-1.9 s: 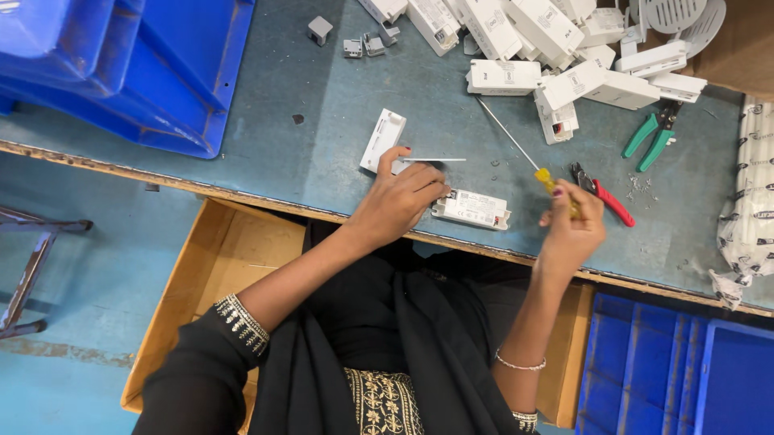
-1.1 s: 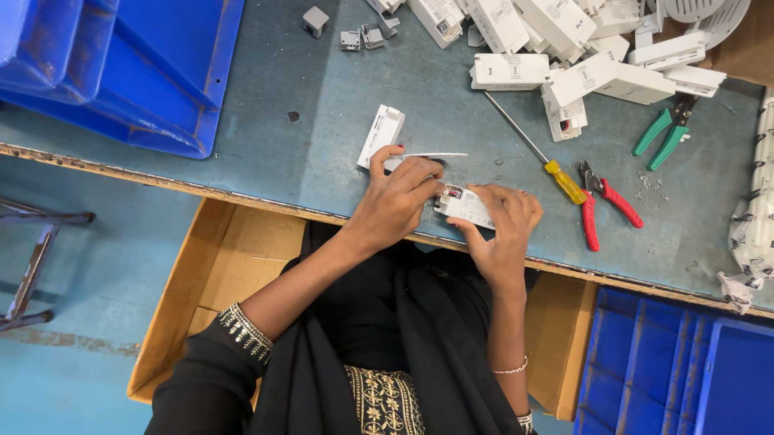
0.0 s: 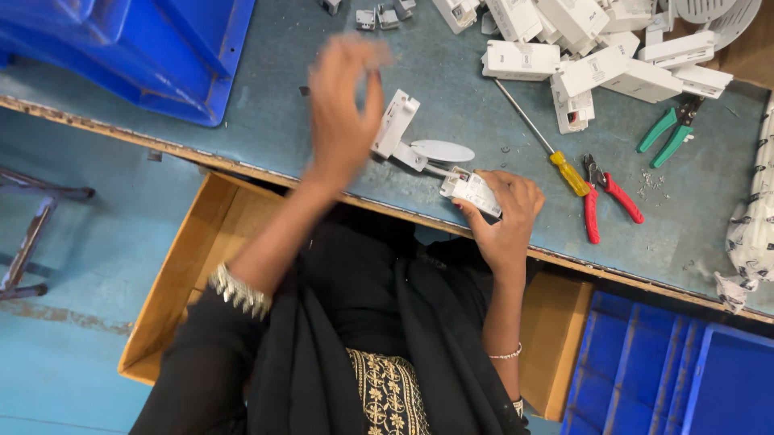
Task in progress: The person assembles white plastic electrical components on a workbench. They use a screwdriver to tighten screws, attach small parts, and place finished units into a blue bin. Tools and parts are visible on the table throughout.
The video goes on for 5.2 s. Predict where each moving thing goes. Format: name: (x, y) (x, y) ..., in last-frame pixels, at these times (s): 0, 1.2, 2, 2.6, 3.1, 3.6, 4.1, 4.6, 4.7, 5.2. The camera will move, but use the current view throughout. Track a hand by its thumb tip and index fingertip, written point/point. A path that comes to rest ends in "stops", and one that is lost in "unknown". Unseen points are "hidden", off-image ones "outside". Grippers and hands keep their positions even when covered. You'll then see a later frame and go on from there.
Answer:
white labelled driver box: (474, 192) (491, 194) (474, 193) (473, 192) (470, 191) (486, 202) (481, 206) stops
white adapter with round disc: (397, 126) (397, 126) (396, 131) (399, 130) (394, 131) (398, 140) stops
small grey end cap: (330, 5) (474, 217) (461, 179) (451, 180) (447, 180) (450, 199) (445, 202) stops
left hand: (372, 85)/(373, 69) (464, 230)/(463, 171) (439, 191)/(443, 172) (440, 190)/(443, 174) (439, 188)/(441, 175) (451, 207)/(457, 178) (446, 205)/(449, 185) (438, 205)/(448, 179) (438, 204)/(447, 181) (444, 210)/(451, 183)
right hand: (452, 204)/(478, 178) (474, 230)/(474, 203) (466, 190)/(476, 171) (464, 190)/(472, 175) (465, 186)/(469, 173) (451, 210)/(458, 201) (452, 212)/(464, 193) stops

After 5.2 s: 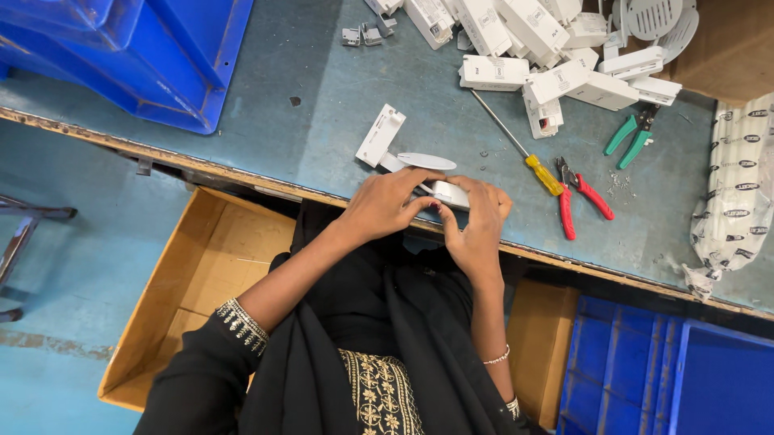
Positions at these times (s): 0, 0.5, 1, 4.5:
left hand: (431, 201)/(436, 176) (432, 202)/(434, 181) (445, 200)/(442, 179) (75, 53)/(119, 74)
right hand: (438, 206)/(452, 182) (440, 207)/(449, 185) (532, 196)/(525, 187) (489, 194)/(485, 186)

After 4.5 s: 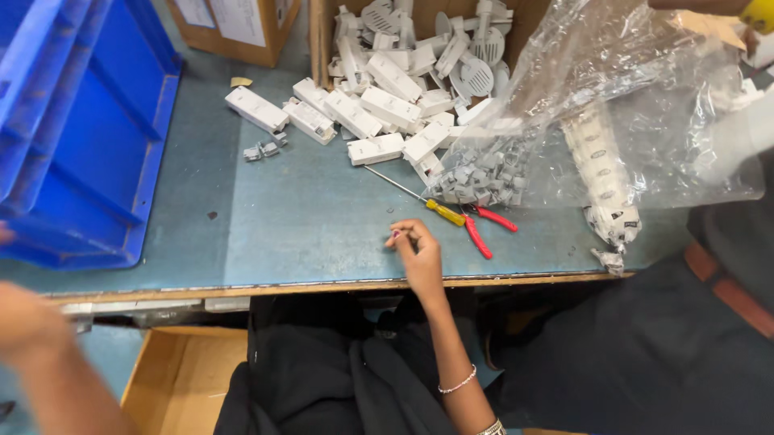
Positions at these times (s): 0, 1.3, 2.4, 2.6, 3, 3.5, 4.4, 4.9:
clear plastic bag of grey caps: (593, 127) (590, 139) (536, 144) (526, 155) (542, 154) (564, 149) (585, 154) (541, 154)
handful of grey caps: hidden hidden hidden hidden hidden hidden (530, 116) (585, 128)
left hand: (14, 254)/(53, 256) (396, 158)/(410, 158) (438, 165)/(448, 172) (441, 169)/(450, 176) (434, 157)/(444, 162) (403, 148)/(413, 150) (493, 157)/(513, 158) (680, 240)/(590, 145)
right hand: (398, 232)/(393, 227) (740, 22)/(723, 19) (488, 142)/(471, 118) (468, 137)/(454, 109) (471, 167)/(462, 132) (467, 168)/(460, 137) (518, 137)/(513, 119) (565, 150)/(566, 125)

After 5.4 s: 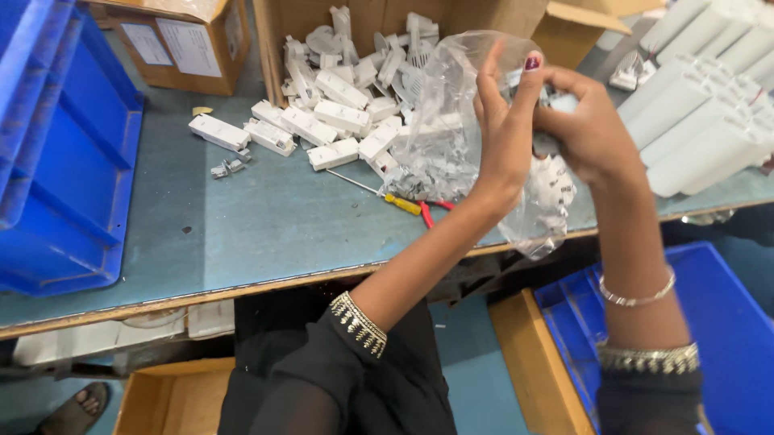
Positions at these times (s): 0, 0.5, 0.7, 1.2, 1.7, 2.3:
handful of grey caps: (538, 97) (303, 68) (215, 122) (218, 136) (218, 137) (199, 135)
white rectangular driver box: (219, 132) (219, 132) (219, 128) (220, 118) (221, 108) (206, 107)
left hand: (533, 72)/(502, 52) (261, 63)/(271, 41) (178, 105)/(187, 95) (168, 115)/(188, 108) (163, 112)/(180, 107) (158, 105)/(163, 94)
right hand: (527, 104)/(522, 87) (295, 98)/(287, 59) (199, 135)/(192, 114) (189, 120)/(185, 114) (228, 119)/(203, 110) (205, 114)/(199, 110)

